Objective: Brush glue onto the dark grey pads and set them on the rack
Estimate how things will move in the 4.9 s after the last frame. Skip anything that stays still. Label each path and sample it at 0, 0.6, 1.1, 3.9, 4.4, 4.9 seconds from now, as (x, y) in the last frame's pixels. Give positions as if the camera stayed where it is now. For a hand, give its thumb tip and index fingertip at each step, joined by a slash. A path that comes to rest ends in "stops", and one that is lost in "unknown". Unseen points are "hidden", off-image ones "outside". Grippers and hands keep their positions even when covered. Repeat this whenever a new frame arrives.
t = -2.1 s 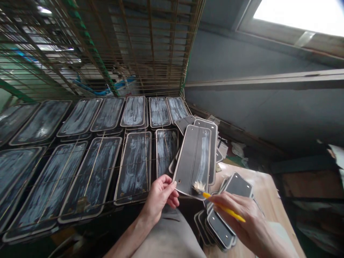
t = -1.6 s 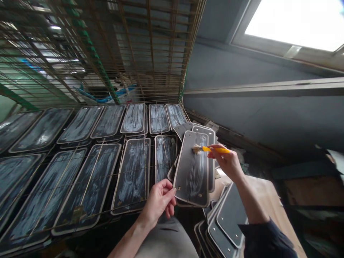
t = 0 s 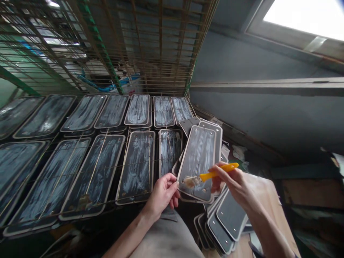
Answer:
yellow-handled glue brush: (211, 174) (207, 132) (208, 142) outside outside (314, 256)
right hand: (216, 169)/(209, 175) (212, 128)/(207, 131) (211, 141)/(206, 145) outside outside (314, 252)/(311, 245)

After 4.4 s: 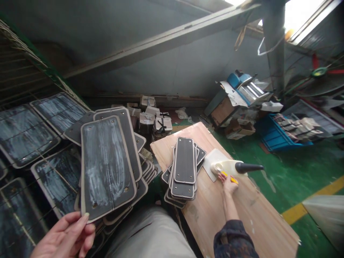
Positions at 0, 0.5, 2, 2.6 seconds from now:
yellow-handled glue brush: (226, 176) (217, 159) (66, 122) (73, 216)
dark grey pad with beige edging: hidden (100, 167) (86, 175) (83, 175)
right hand: (229, 171)/(228, 172) (216, 157)/(215, 153) (62, 125)/(72, 124) (79, 224)/(72, 222)

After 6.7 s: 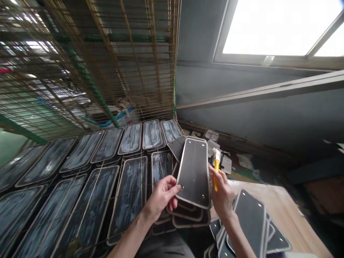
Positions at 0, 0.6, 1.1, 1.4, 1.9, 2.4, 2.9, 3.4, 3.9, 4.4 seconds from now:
yellow-handled glue brush: (217, 169) (201, 153) (197, 169) (203, 204) (194, 161) (186, 153) (180, 150) (184, 194) (193, 173) (187, 149)
dark grey pad with beige edging: (193, 172) (184, 179) (180, 177) stops
left hand: (180, 186)/(177, 189) (173, 196)/(169, 200) stops
right hand: (216, 180)/(210, 169) (201, 157)/(198, 152) (198, 173)/(195, 171) (206, 210)/(201, 207) (197, 161)/(193, 162) (189, 155)/(185, 155) (181, 152)/(178, 151) (188, 198)/(183, 197) (198, 172)/(193, 172) (190, 153)/(188, 151)

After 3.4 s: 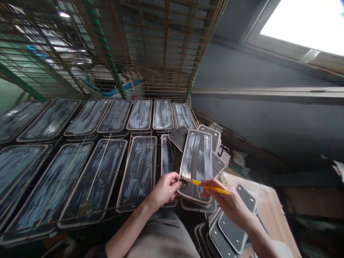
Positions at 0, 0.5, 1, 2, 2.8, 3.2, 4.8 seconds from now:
yellow-handled glue brush: (204, 185) (214, 166) (208, 139) (219, 204) (254, 190) (232, 155) hidden
dark grey pad with beige edging: (196, 165) (198, 165) (200, 166) (202, 165) (209, 167) (210, 169) (25, 196)
left hand: (184, 182)/(181, 185) (185, 184)/(182, 186) (186, 184)/(183, 187) (188, 183)/(185, 186) (188, 183)/(188, 184) (193, 187)/(190, 186) outside
right hand: (209, 190)/(202, 187) (221, 166)/(214, 165) (212, 144)/(208, 141) (224, 210)/(216, 205) (258, 203)/(255, 193) (234, 165)/(230, 161) unknown

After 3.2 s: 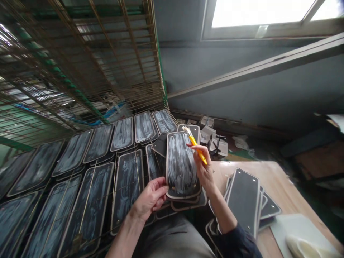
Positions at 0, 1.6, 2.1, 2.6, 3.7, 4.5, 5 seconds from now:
yellow-handled glue brush: (195, 145) hidden hidden (208, 146) (226, 169) (215, 185) (215, 173)
dark grey pad with beige edging: (182, 164) (9, 247) (25, 234) (28, 226) stops
dark grey pad with beige edging: (160, 146) hidden hidden (181, 155) (192, 157) (185, 160) (183, 166)
left hand: (171, 186)/(172, 186) outside outside (76, 222)/(82, 221) (177, 153)/(175, 147) (171, 173)/(171, 165) (163, 184)/(162, 186)

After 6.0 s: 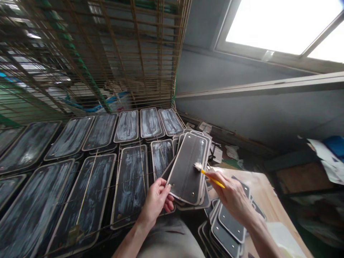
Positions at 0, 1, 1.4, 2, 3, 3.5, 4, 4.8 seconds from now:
yellow-handled glue brush: (209, 176) (268, 175) outside outside outside outside (269, 234) (208, 145)
left hand: (173, 183)/(169, 187) (175, 187)/(170, 188) (180, 194)/(172, 189) (175, 192)/(166, 187) (176, 191)/(166, 187) unknown
right hand: (211, 181)/(206, 176) (277, 180)/(273, 176) outside outside outside outside unknown

